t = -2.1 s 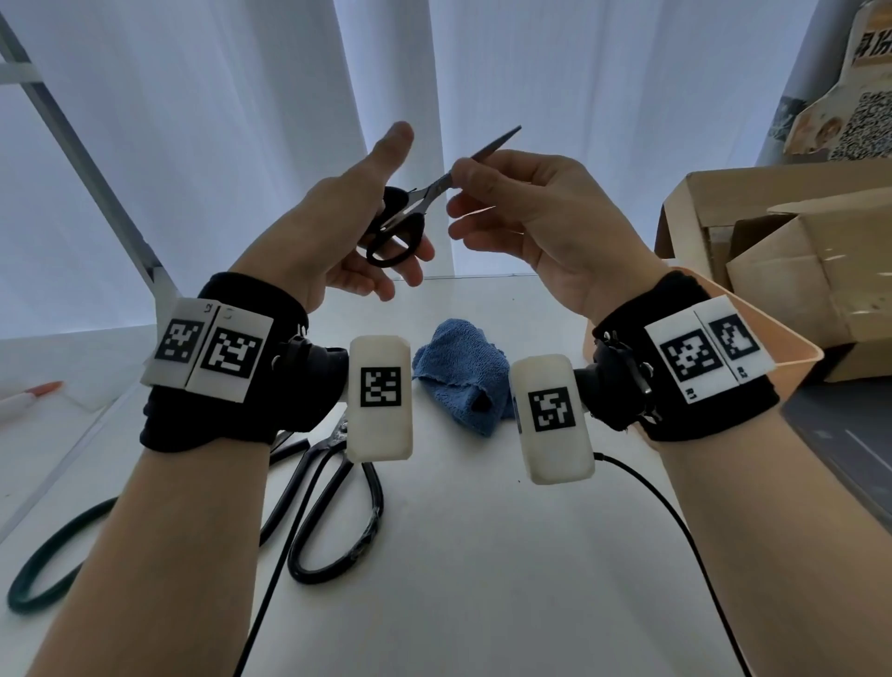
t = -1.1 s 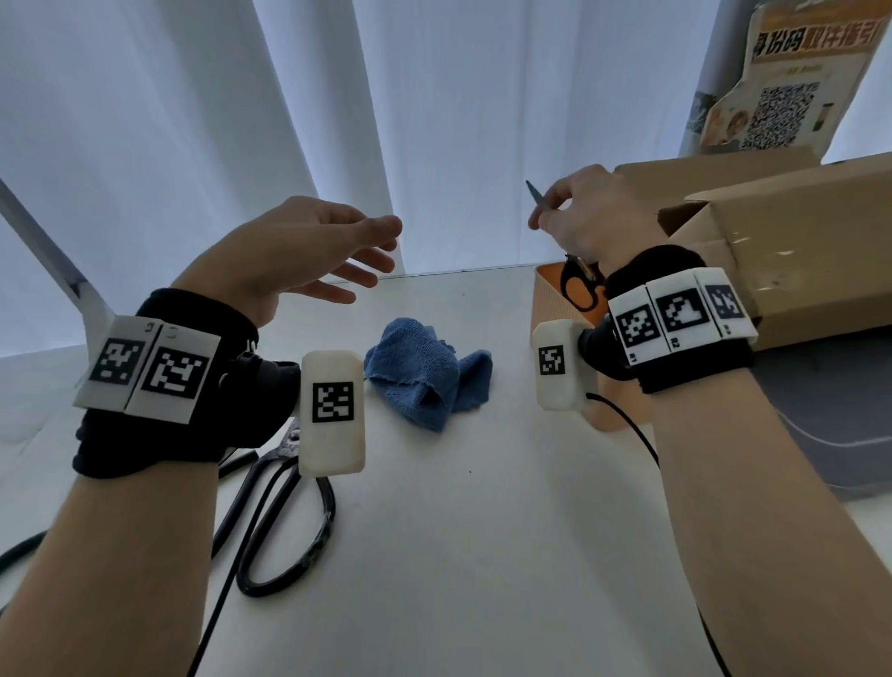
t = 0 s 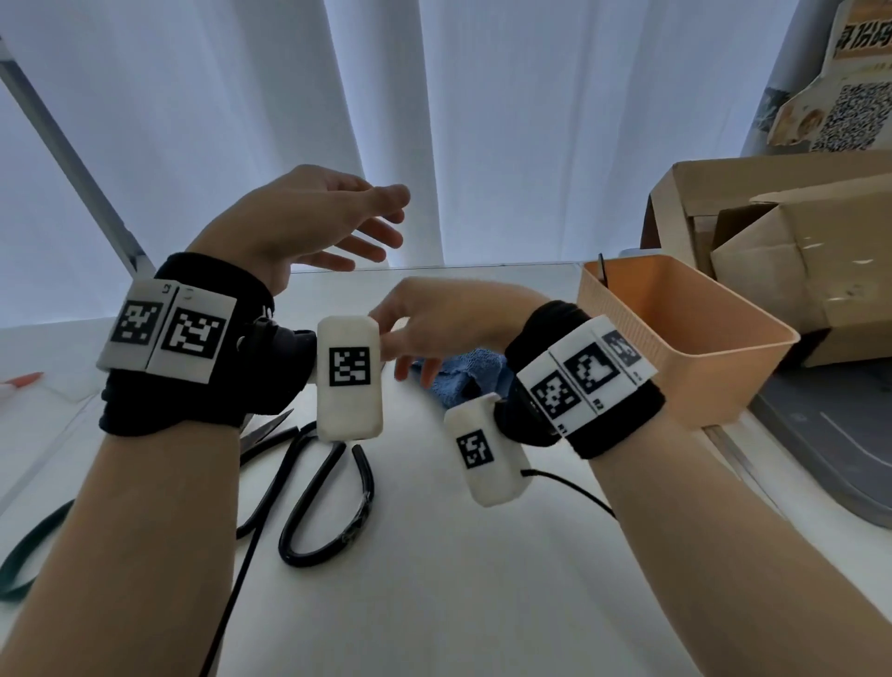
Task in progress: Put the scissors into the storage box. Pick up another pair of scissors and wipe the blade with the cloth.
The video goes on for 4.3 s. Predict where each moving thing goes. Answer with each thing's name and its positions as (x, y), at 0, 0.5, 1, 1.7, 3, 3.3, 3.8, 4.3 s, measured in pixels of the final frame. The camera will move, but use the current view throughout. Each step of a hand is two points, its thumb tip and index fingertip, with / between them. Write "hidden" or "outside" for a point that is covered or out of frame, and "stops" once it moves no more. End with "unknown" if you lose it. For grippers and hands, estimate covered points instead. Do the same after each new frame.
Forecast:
large black loop-handled scissors: (315, 454) (315, 454) (324, 452) (341, 440) (383, 176) (400, 170) (399, 192) (430, 116)
left hand: (410, 184)/(405, 219) (412, 185)/(407, 220) (405, 186)/(402, 221) (388, 167)/(388, 207) (391, 140)/(391, 189) (415, 191)/(400, 188) (386, 225)/(367, 214) (357, 142)/(346, 153)
right hand: (366, 348)/(358, 356) (346, 435)/(343, 425) (362, 486)/(311, 431) (359, 444)/(331, 404) (444, 150)/(421, 158) (437, 183)/(428, 201) (479, 158)/(459, 185) (522, 133)/(484, 147)

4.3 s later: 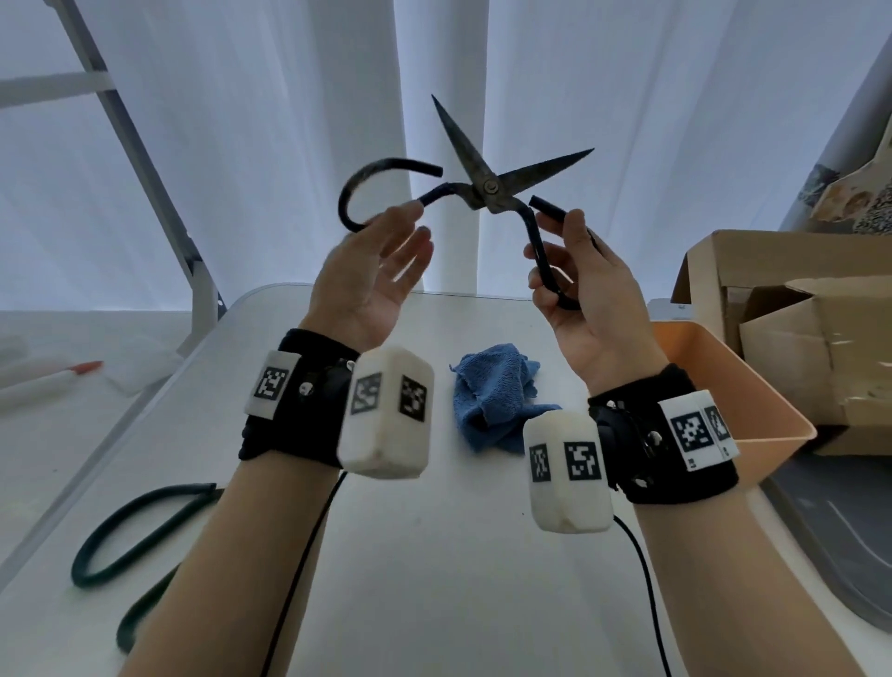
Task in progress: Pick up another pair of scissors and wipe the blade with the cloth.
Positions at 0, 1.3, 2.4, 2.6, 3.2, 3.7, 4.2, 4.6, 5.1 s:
large black loop-handled scissors: (489, 193) (409, 235) (451, 281) (454, 281) (448, 274) (456, 283) (455, 286) (457, 289) (451, 284)
blue cloth: (498, 396) (507, 381) (492, 370) (494, 375) (496, 366) (497, 375) stops
left hand: (420, 211)/(406, 211) (420, 226)/(424, 243) (461, 271)/(461, 290) (465, 271)/(465, 288) (461, 265)/(463, 279) (469, 277)/(468, 292) (467, 283)/(462, 297) (469, 285)/(465, 301) (463, 279)/(459, 295)
right hand: (573, 216)/(535, 221) (522, 281)/(539, 265) (498, 248)/(485, 276) (488, 271)/(480, 283) (493, 289)/(465, 281) (466, 303)/(477, 312) (481, 314)/(479, 314) (481, 316)/(487, 317) (503, 312)/(494, 332)

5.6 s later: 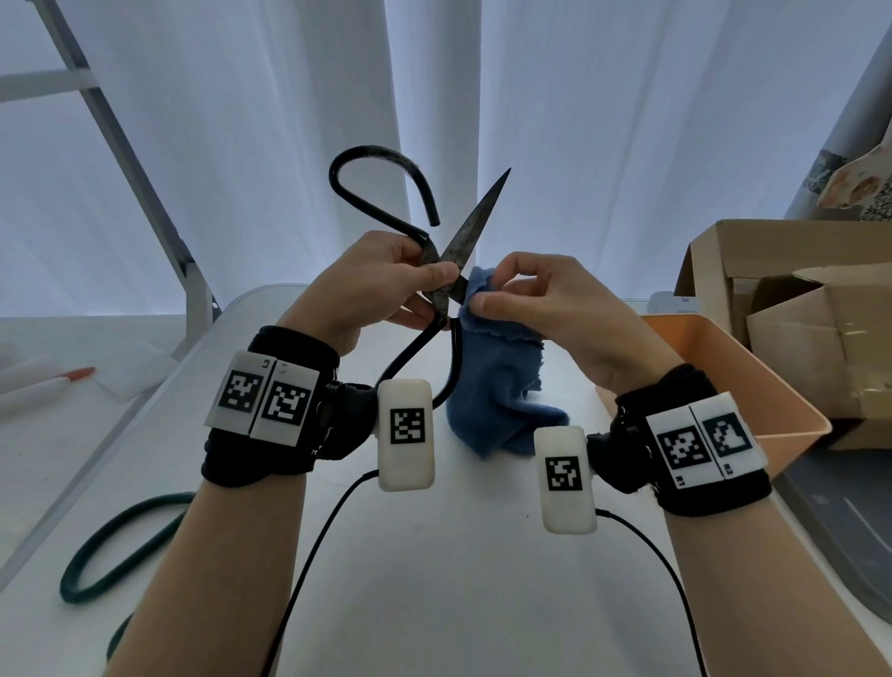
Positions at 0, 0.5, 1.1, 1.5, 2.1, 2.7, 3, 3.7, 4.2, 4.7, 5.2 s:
large black loop-handled scissors: (442, 271) (441, 267) (432, 262) (438, 264) (459, 278) (479, 262) (483, 257) (487, 253) (481, 253) (466, 247) (468, 249)
left hand: (453, 266)/(453, 281) (452, 261)/(449, 275) (444, 255)/(442, 268) (449, 258)/(447, 269) (471, 275)/(468, 288) (480, 276)/(478, 268) (478, 259)/(476, 263) (482, 246)/(485, 252) (477, 248)/(479, 253) (459, 243)/(463, 251) (463, 245)/(463, 252)
right hand: (475, 298)/(487, 307) (470, 298)/(504, 320) (477, 301)/(490, 312) (479, 305)/(506, 313) (482, 306)/(478, 306) (486, 276)/(481, 275) (486, 273)/(478, 278) (484, 274)/(483, 273) (480, 278)/(492, 268) (500, 260)/(478, 266) (511, 269)/(510, 252)

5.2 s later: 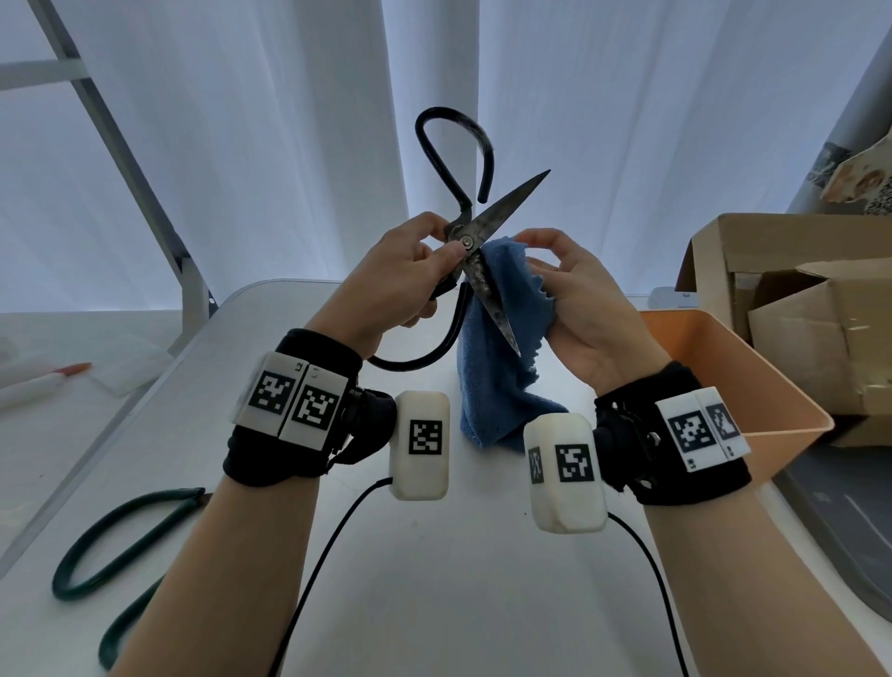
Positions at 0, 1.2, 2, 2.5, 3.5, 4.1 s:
right hand: (509, 263)/(508, 246) (482, 265)/(491, 250) (481, 275)/(493, 258) (480, 291)/(480, 259) (478, 287)/(495, 272) (482, 297)/(493, 275)

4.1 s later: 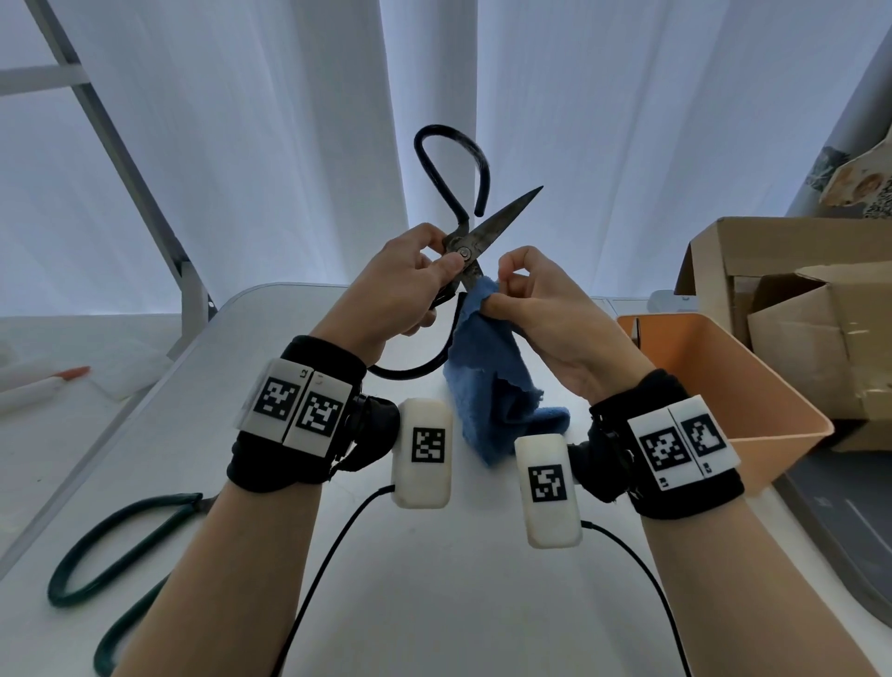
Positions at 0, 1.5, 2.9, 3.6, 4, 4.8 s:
large black loop-handled scissors: (463, 254) (475, 261) (466, 258) (463, 258) (463, 258) (424, 230)
blue cloth: (492, 368) (491, 364) (490, 368) (489, 371) (491, 371) (510, 355)
left hand: (457, 248)/(457, 254) (468, 258)/(471, 264) (459, 253)/(460, 258) (456, 252)/(457, 259) (457, 252)/(457, 260) (414, 226)/(418, 235)
right hand: (481, 301)/(492, 279) (486, 297)/(482, 253) (486, 305)/(478, 258) (481, 306)/(473, 268) (478, 302)/(481, 278) (539, 271)/(526, 254)

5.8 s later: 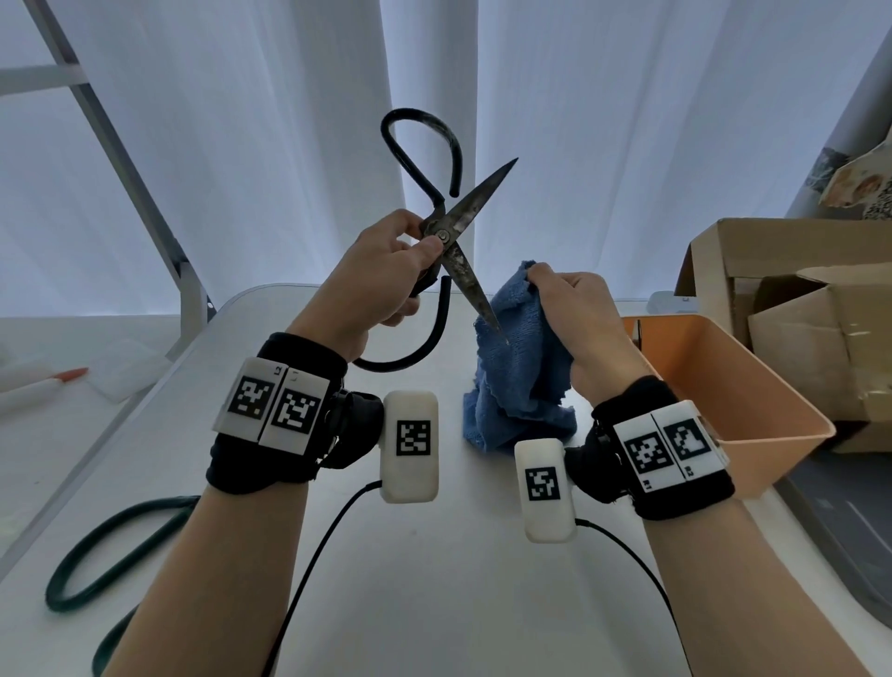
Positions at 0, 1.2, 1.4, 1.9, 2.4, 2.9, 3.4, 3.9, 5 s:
large black loop-handled scissors: (442, 237) (450, 248) (473, 256) (472, 264) (463, 269) (459, 268) (455, 262) stops
blue cloth: (519, 360) (477, 349) (480, 356) (480, 361) (466, 363) stops
left hand: (433, 235)/(439, 246) (443, 247)/(445, 257) (466, 256)/(466, 265) (467, 259)/(467, 267) (457, 259)/(456, 267) (451, 260)/(450, 267) stops
right hand: (527, 264)/(531, 301) (497, 272)/(482, 264) (481, 286)/(476, 286) (481, 291)/(469, 294) (483, 305)/(458, 294) (477, 312)/(456, 298) (475, 311)/(460, 300) (484, 331)/(461, 293) (484, 327)/(458, 300)

